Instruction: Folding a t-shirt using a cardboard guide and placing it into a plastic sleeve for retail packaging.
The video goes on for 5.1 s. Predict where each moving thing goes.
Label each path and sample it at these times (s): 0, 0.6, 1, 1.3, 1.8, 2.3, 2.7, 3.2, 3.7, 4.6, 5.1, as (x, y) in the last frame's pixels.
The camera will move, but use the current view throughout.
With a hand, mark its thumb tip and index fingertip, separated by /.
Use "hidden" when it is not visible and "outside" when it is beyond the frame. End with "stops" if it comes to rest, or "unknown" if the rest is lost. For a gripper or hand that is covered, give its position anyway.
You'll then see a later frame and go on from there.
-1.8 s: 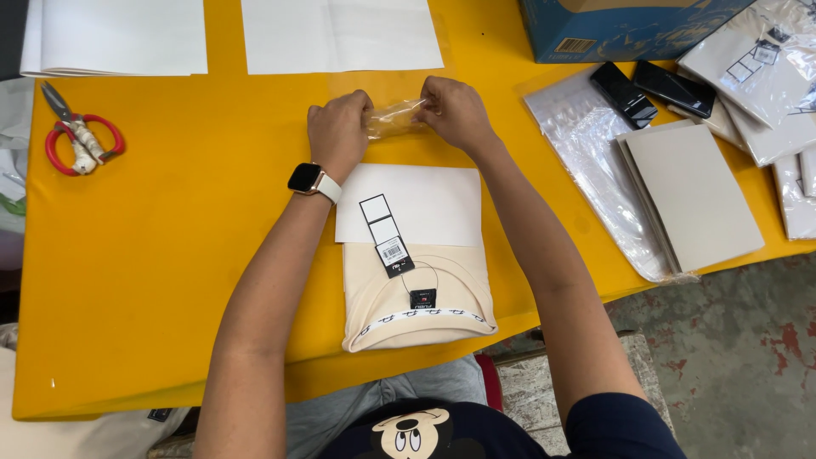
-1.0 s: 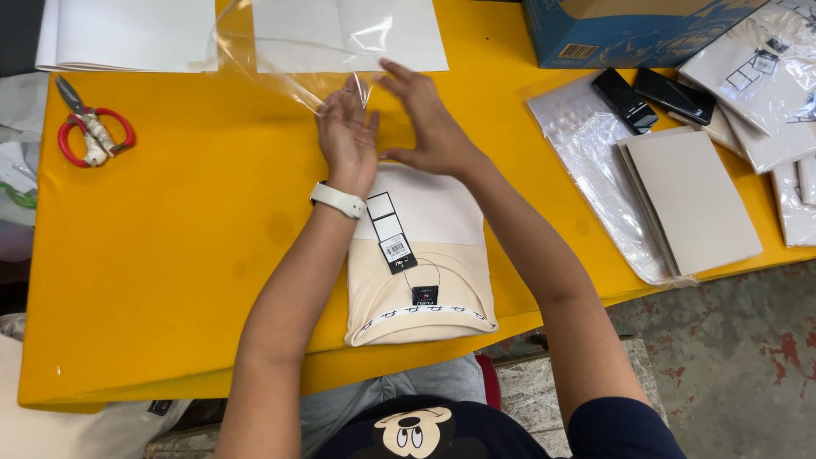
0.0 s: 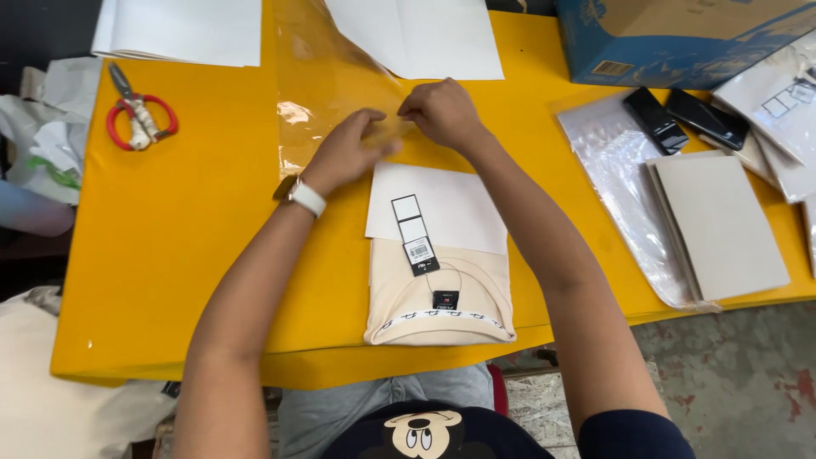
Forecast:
clear plastic sleeve: (334, 89) (393, 93) (422, 105) (417, 100) (417, 130) (417, 136) (416, 125) (422, 124) (422, 113) (442, 113) (443, 118)
white wrapping paper: (436, 208) (436, 208) (445, 172) (425, 193) (444, 216) stops
black and white hang tag: (414, 235) (414, 235) (414, 235) (414, 235) (415, 258) (381, 312) (421, 227) stops
left hand: (389, 138)/(384, 125) (383, 136)/(401, 127) (364, 114)/(373, 107) (379, 119)/(390, 120) (408, 198)/(415, 189) (403, 206)/(407, 189) (402, 165)/(406, 162) (418, 186)/(435, 179) (422, 146)/(432, 143) (400, 135)/(407, 136) (395, 142)/(402, 146)
right hand: (413, 114)/(400, 111) (474, 138)/(468, 135) (495, 214)/(483, 155) (477, 223)/(454, 203) (413, 272)/(430, 255) (415, 344)/(417, 314) (419, 269)/(432, 242) (462, 224)/(472, 189) (501, 163)/(499, 155) (509, 166)/(512, 160) (507, 175)/(505, 172)

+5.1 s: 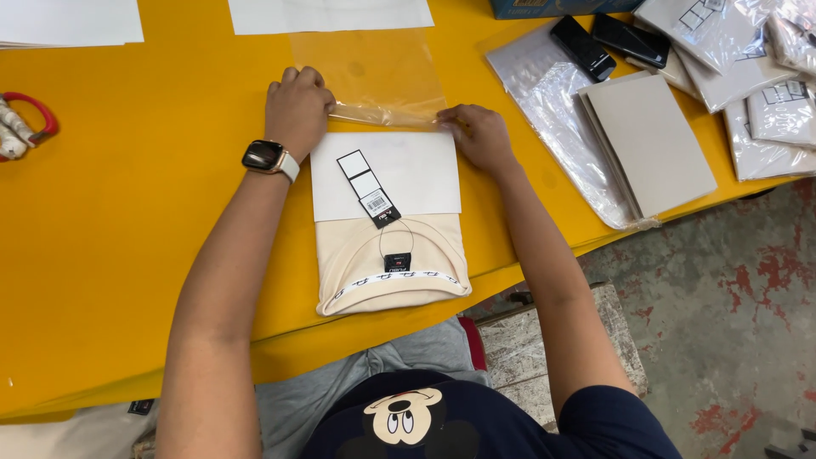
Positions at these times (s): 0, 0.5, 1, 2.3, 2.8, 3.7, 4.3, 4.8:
clear plastic sleeve: (370, 70) (392, 89) (363, 109) (327, 131) (324, 138) (311, 146) (324, 168) (311, 148)
folded cream t-shirt: (389, 227) (389, 227) (387, 235) (383, 247) (382, 250) (381, 251) (380, 247) (341, 184)
white wrapping paper: (389, 175) (389, 175) (371, 185) (362, 207) (361, 211) (360, 213) (358, 207) (320, 149)
black and white hang tag: (367, 189) (367, 189) (360, 203) (349, 223) (354, 228) (370, 244) (373, 244) (329, 179)
left hand: (325, 105)/(333, 109) (307, 127)/(311, 130) (280, 160)/(288, 162) (264, 224)/(275, 226) (274, 221)/(278, 218) (316, 258)/(323, 255) (354, 296)/(356, 284) (349, 288)/(355, 272)
right hand: (445, 122)/(443, 119) (440, 186)/(429, 166) (424, 189)/(412, 170) (361, 312)/(348, 259) (361, 313)/(350, 263) (416, 235)/(406, 207) (453, 326)/(438, 243) (421, 234)/(448, 221)

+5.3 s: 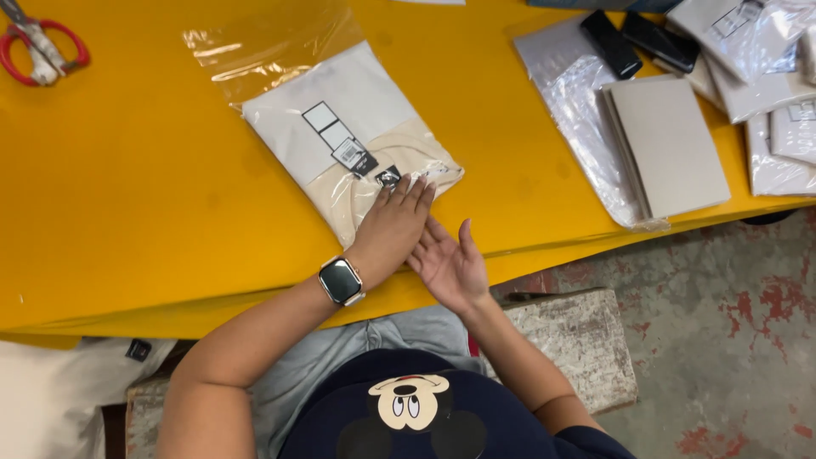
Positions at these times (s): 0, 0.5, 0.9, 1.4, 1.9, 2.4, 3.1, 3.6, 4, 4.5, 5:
clear plastic sleeve: (325, 108) (356, 163) (371, 177) (392, 179) (368, 201) (366, 199) outside (360, 100) (364, 101) (360, 128) (365, 133)
folded cream t-shirt: (353, 143) (353, 152) (360, 149) (367, 174) (354, 226) (356, 208) outside (355, 62) (355, 71) (354, 102) (356, 105)
white wrapping paper: (329, 108) (332, 112) (339, 110) (325, 168) (336, 261) (329, 244) (350, 12) (347, 35) (346, 43) (345, 75) (348, 78)
black and white hang tag: (339, 139) (336, 135) (345, 135) (356, 184) (360, 232) (356, 233) (377, 12) hidden hidden hidden hidden
left hand: (418, 215)/(432, 186) (443, 282)/(466, 249) (420, 227)/(460, 209) (278, 210)/(260, 181) (382, 174)/(383, 130) (359, 110)/(333, 103) outside (290, 146)/(306, 124) (341, 144)/(343, 98) (338, 160)/(338, 113) (339, 162)/(340, 113)
right hand: (465, 221)/(422, 211) (466, 204)/(406, 184) (474, 199)/(432, 180) (571, 211)/(590, 192) (405, 199)/(415, 155) (441, 214)/(455, 183) outside (438, 165)/(418, 149) (323, 244)/(313, 240) (327, 238)/(314, 228) (477, 254)/(481, 254)

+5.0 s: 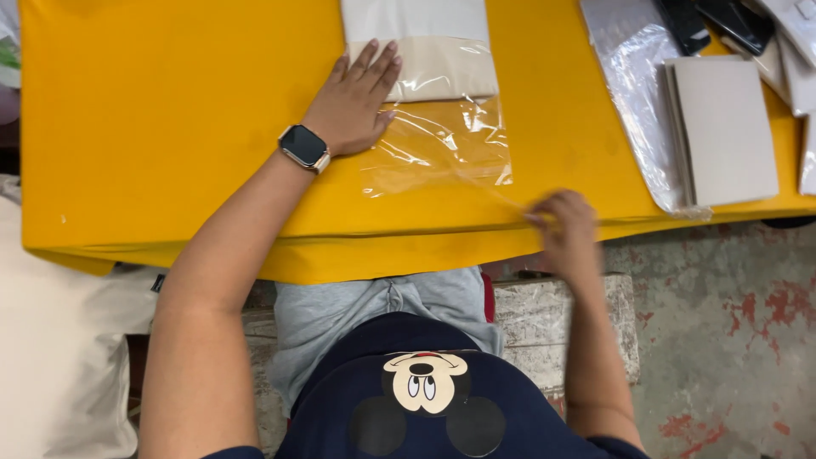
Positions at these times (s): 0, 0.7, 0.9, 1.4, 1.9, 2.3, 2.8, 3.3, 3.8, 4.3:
clear plastic sleeve: (425, 83) (432, 59) (430, 83) (438, 134) (434, 106) (432, 98) (428, 95) (433, 88) stops
folded cream t-shirt: (420, 51) (428, 19) (429, 45) (436, 104) (434, 106) (432, 99) (428, 98) (433, 91) stops
white wrapping paper: (416, 19) outside (425, 13) (434, 74) (435, 73) (433, 62) (429, 63) (434, 56) stops
left hand: (394, 112)/(401, 59) (398, 135)/(395, 82) (397, 186)/(399, 130) (384, 245)/(407, 208) (367, 142)/(370, 147) (364, 131)/(364, 139) (356, 126)/(349, 122) (424, 136)/(408, 88) (440, 127)/(433, 61) (438, 130)/(434, 37)
right hand: (526, 222)/(530, 222) (505, 124)/(485, 98) (498, 165)/(481, 141) (510, 223)/(490, 206) (511, 131)/(496, 141) (507, 122)/(495, 142) (500, 117)/(492, 138) (500, 116)/(493, 135) (483, 167)/(495, 163) (442, 73)/(432, 27)

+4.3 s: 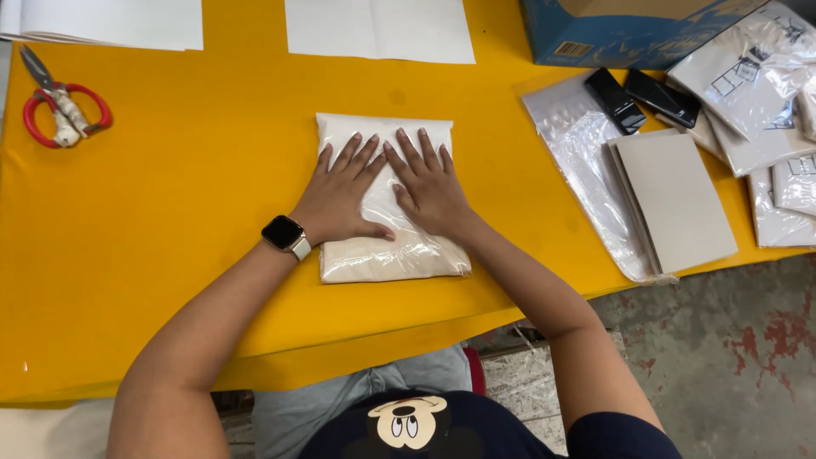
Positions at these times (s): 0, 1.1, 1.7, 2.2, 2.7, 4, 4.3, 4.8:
clear plastic sleeve: (390, 198) (391, 207) (386, 214) (378, 211) (378, 207) (379, 214) (382, 212) (381, 208)
folded cream t-shirt: (390, 200) (391, 209) (386, 216) (378, 214) stops
white wrapping paper: (388, 168) (388, 184) (382, 189) (374, 188) (375, 185) (374, 191) (377, 184) (376, 181)
left hand: (397, 240)/(387, 157) (387, 251)/(374, 200) (356, 252)/(342, 206) (327, 272)/(313, 278) (318, 277)/(314, 278) (368, 298)/(348, 246) (346, 244)/(319, 191) (381, 188)/(375, 149)
right hand: (398, 186)/(385, 148) (433, 286)/(458, 254) (475, 235)/(470, 213) (433, 249)/(439, 210) (430, 247)/(437, 210) (429, 245)/(433, 205) (465, 208)/(477, 175) (386, 182)/(376, 148)

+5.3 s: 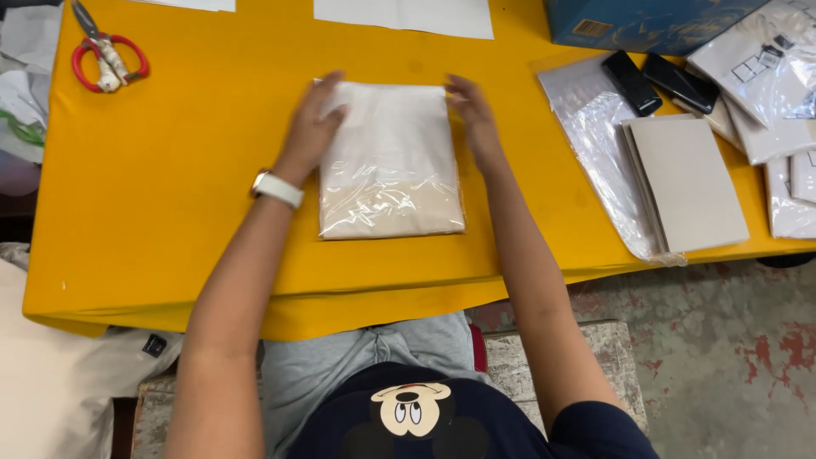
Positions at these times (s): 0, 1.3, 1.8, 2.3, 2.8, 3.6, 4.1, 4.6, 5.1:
clear plastic sleeve: (390, 159) (388, 165) (387, 164) (384, 172) (381, 164) (383, 174) (388, 157) (430, 96) (379, 171)
folded cream t-shirt: (390, 162) (388, 168) (386, 167) (384, 174) (381, 167) (383, 177) (388, 160) (430, 96) (379, 168)
white wrapping paper: (389, 134) (387, 138) (384, 136) (385, 145) (379, 139) (379, 147) (387, 129) (430, 90) (384, 205)
left hand: (348, 114)/(350, 87) (381, 200)/(379, 124) (380, 196)/(377, 130) (348, 143)/(340, 111) (373, 201)/(351, 150) (381, 143)/(368, 113) (353, 102)/(344, 91) (333, 98)/(322, 78) (378, 170)/(362, 133)
right hand: (451, 110)/(437, 108) (415, 139)/(403, 110) (401, 146)/(390, 119) (463, 237)/(456, 190) (448, 173)/(458, 185) (393, 148)/(387, 116) (423, 121)/(438, 92) (510, 110)/(515, 96) (406, 166)/(406, 132)

